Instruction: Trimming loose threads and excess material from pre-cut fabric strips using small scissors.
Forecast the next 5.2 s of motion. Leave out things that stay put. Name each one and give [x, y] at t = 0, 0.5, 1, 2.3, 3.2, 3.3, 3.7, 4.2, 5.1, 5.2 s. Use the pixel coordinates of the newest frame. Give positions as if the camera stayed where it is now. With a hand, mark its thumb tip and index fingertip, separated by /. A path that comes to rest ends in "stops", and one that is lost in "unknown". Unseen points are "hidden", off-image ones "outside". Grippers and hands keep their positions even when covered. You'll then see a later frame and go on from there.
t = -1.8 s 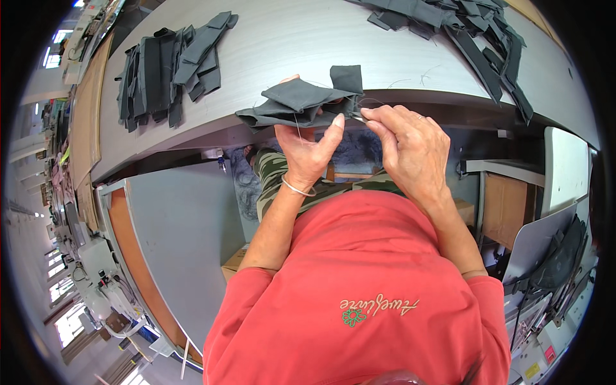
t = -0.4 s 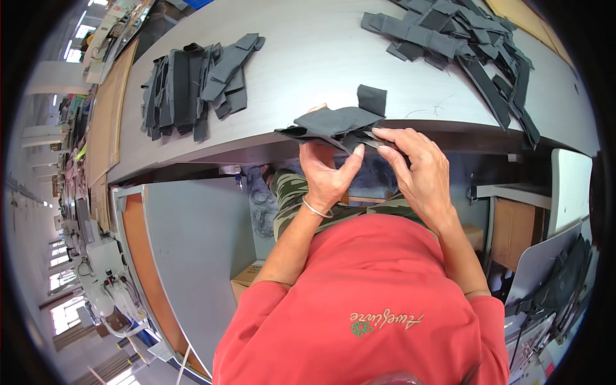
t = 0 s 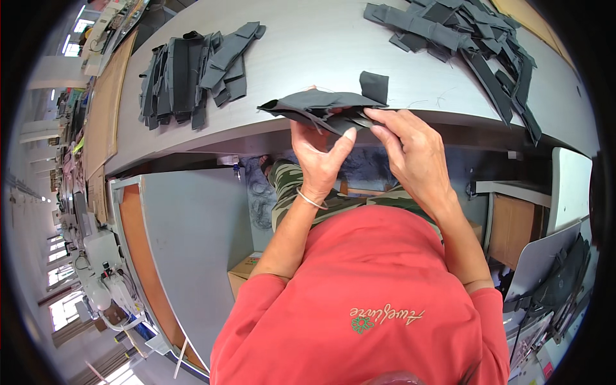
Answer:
grey and black fabric strip: [325, 108] [325, 110] [328, 109] [360, 147] [363, 155] [363, 156] [363, 163] [361, 150] [364, 128] [363, 125]
small thread snips with yellow ribbon: [372, 121] [359, 118] [356, 125] [398, 121] [391, 107] [390, 106] [404, 116] [382, 169] [395, 123] [389, 132]
left hand: [354, 135]/[314, 92] [356, 135]/[314, 89] [356, 136]/[318, 91] [364, 132]/[355, 111] [372, 141]/[367, 113] [373, 141]/[368, 113] [377, 143]/[376, 115] [362, 139]/[348, 123] [369, 143]/[352, 98] [369, 141]/[350, 95]
right hand: [378, 128]/[374, 113] [366, 122]/[365, 112] [367, 126]/[363, 120] [402, 126]/[396, 115] [396, 109]/[391, 99] [394, 107]/[389, 97] [391, 123]/[391, 115] [380, 166]/[371, 155] [393, 128]/[391, 116] [389, 137]/[387, 126]

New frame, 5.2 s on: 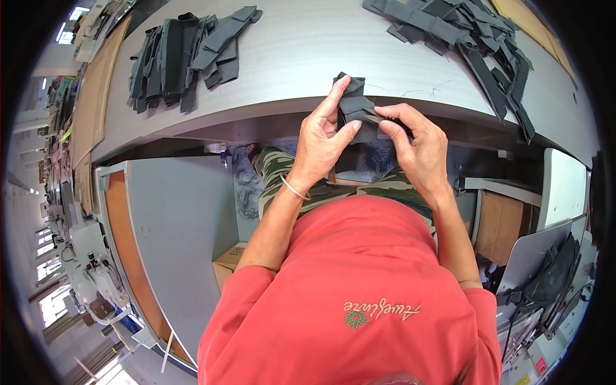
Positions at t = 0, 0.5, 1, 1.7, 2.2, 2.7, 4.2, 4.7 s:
grey and black fabric strip: [357, 110] [359, 112] [359, 111] [366, 121] [367, 124] [356, 121] [373, 132] [364, 121]
small thread snips with yellow ribbon: [384, 117] [375, 119] [377, 122] [378, 127] [377, 128] [399, 123] [413, 97] [392, 140]
left hand: [362, 126]/[345, 79] [363, 131]/[355, 83] [362, 130]/[353, 83] [366, 140]/[364, 91] [366, 143]/[368, 94] [352, 136]/[353, 86] [365, 148]/[368, 111] [350, 107]/[352, 124]
right hand: [383, 122]/[382, 112] [377, 121]/[376, 115] [380, 124]/[379, 118] [381, 128]/[379, 122] [381, 129]/[377, 123] [400, 128]/[397, 117] [393, 98]/[394, 91] [384, 145]/[365, 117]

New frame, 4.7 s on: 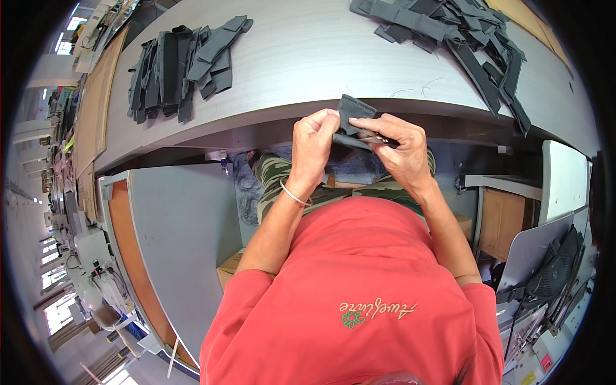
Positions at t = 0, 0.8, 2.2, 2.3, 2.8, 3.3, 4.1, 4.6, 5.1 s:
grey and black fabric strip: [353, 123] [356, 134] [352, 129] [353, 128] [344, 114] [337, 111] [341, 113] [344, 110] [338, 106]
small thread snips with yellow ribbon: [381, 141] [377, 121] [377, 113] [377, 113] [409, 106] [377, 133] [358, 137] [381, 125] [371, 139]
left hand: [338, 110]/[342, 127] [344, 126]/[345, 138] [339, 118]/[345, 132] [339, 117]/[344, 133] [341, 127]/[326, 114] [345, 125]/[324, 120] [351, 131]/[333, 124] [353, 131]/[337, 106] [328, 111]/[334, 103]
right hand: [375, 146]/[353, 120] [383, 122]/[374, 108] [385, 121]/[382, 104] [386, 120]/[383, 105] [411, 112]/[397, 94] [380, 133]/[374, 122] [364, 142]/[361, 131] [363, 135]/[360, 125] [366, 147]/[355, 133]

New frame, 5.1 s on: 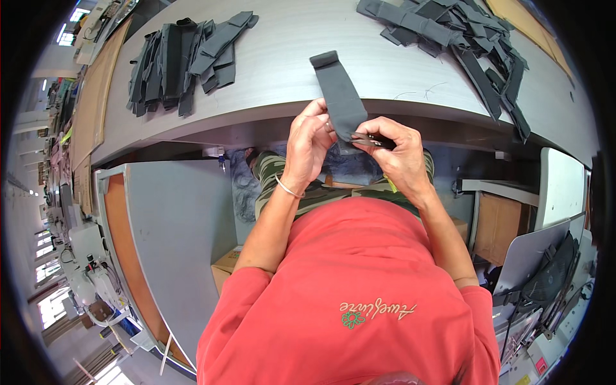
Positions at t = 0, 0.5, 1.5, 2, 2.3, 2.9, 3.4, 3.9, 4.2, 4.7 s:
grey and black fabric strip: [343, 106] [348, 109] [365, 103] [362, 96] [367, 76] [364, 78] [365, 77] [362, 84] [350, 83] [350, 83]
small thread snips with yellow ribbon: [374, 141] [376, 112] [386, 112] [388, 95] [407, 84] [397, 94] [401, 91] [381, 80] [387, 80] [371, 93]
left hand: [332, 111]/[338, 103] [346, 121]/[346, 108] [374, 147]/[375, 127] [368, 74]/[357, 56] [375, 63]/[361, 48] [369, 60]/[357, 51] [368, 59]/[359, 51] [370, 69]/[358, 55] [359, 68]/[349, 52] [353, 66]/[344, 53]
right hand: [369, 148]/[359, 133] [377, 113]/[375, 103] [368, 114]/[376, 84] [371, 102]/[370, 82] [396, 85]/[401, 71] [396, 98]/[397, 90] [396, 92]/[397, 87] [383, 82]/[379, 75] [380, 84]/[383, 71] [369, 95]/[375, 95]

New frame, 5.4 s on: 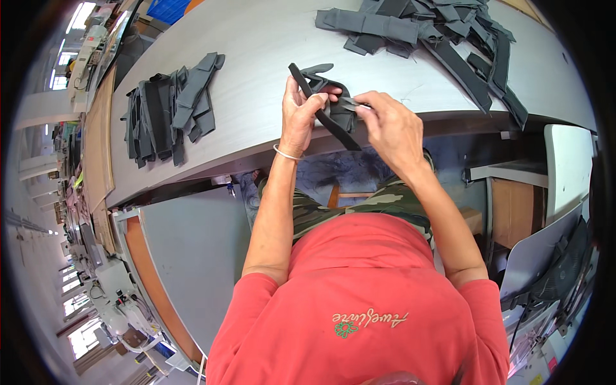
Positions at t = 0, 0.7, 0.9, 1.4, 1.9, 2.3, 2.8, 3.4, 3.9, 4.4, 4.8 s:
grey and black fabric strip: [325, 106] [339, 106] [342, 108] [335, 126] [162, 120] [154, 122] stops
grey and black fabric strip: [368, 24] [368, 24] [368, 24] [368, 24] [368, 24] [368, 24] [368, 24] [321, 63] [314, 99] [325, 120] [322, 136]
small thread snips with yellow ribbon: [356, 105] [376, 109] [374, 109] [404, 97] [393, 76] [392, 80] [401, 46] [372, 78] [372, 104] [358, 103] [354, 103]
left hand: [324, 93]/[314, 77] [338, 98]/[327, 77] [340, 99]/[329, 78] [343, 112]/[349, 79] [144, 98]/[133, 99] [207, 96]/[288, 90] outside [327, 70]/[336, 65] [292, 93]/[331, 100] [325, 130]/[331, 119] [324, 144]/[331, 120]
right hand: [360, 109]/[361, 104] [372, 119]/[357, 108] [376, 123]/[357, 112] [407, 100]/[402, 74] [399, 83]/[392, 66] [396, 86]/[392, 70] [404, 52]/[401, 21] [376, 86]/[368, 71] [364, 112]/[357, 89] [335, 112]/[344, 74] [336, 110]/[335, 80]

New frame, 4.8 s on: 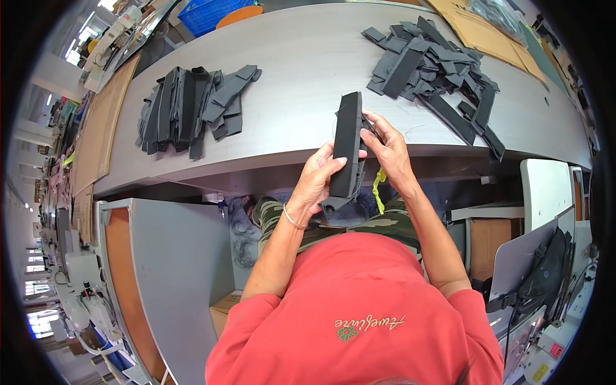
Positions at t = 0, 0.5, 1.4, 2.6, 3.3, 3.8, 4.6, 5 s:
small thread snips with yellow ribbon: [372, 129] [365, 130] [376, 127] [360, 158] [370, 157] [372, 152] [357, 180] [359, 169]
left hand: [347, 157]/[350, 141] [339, 167]/[342, 138] [348, 175]/[350, 151] [345, 173]/[327, 133] [341, 162]/[322, 127] [341, 165]/[327, 127] stops
right hand: [357, 133]/[358, 109] [366, 135]/[362, 121] [376, 130]/[370, 122] [364, 164]/[358, 153] [377, 159]/[371, 149] [379, 157]/[371, 146] [364, 183]/[357, 174] [365, 177]/[357, 164]

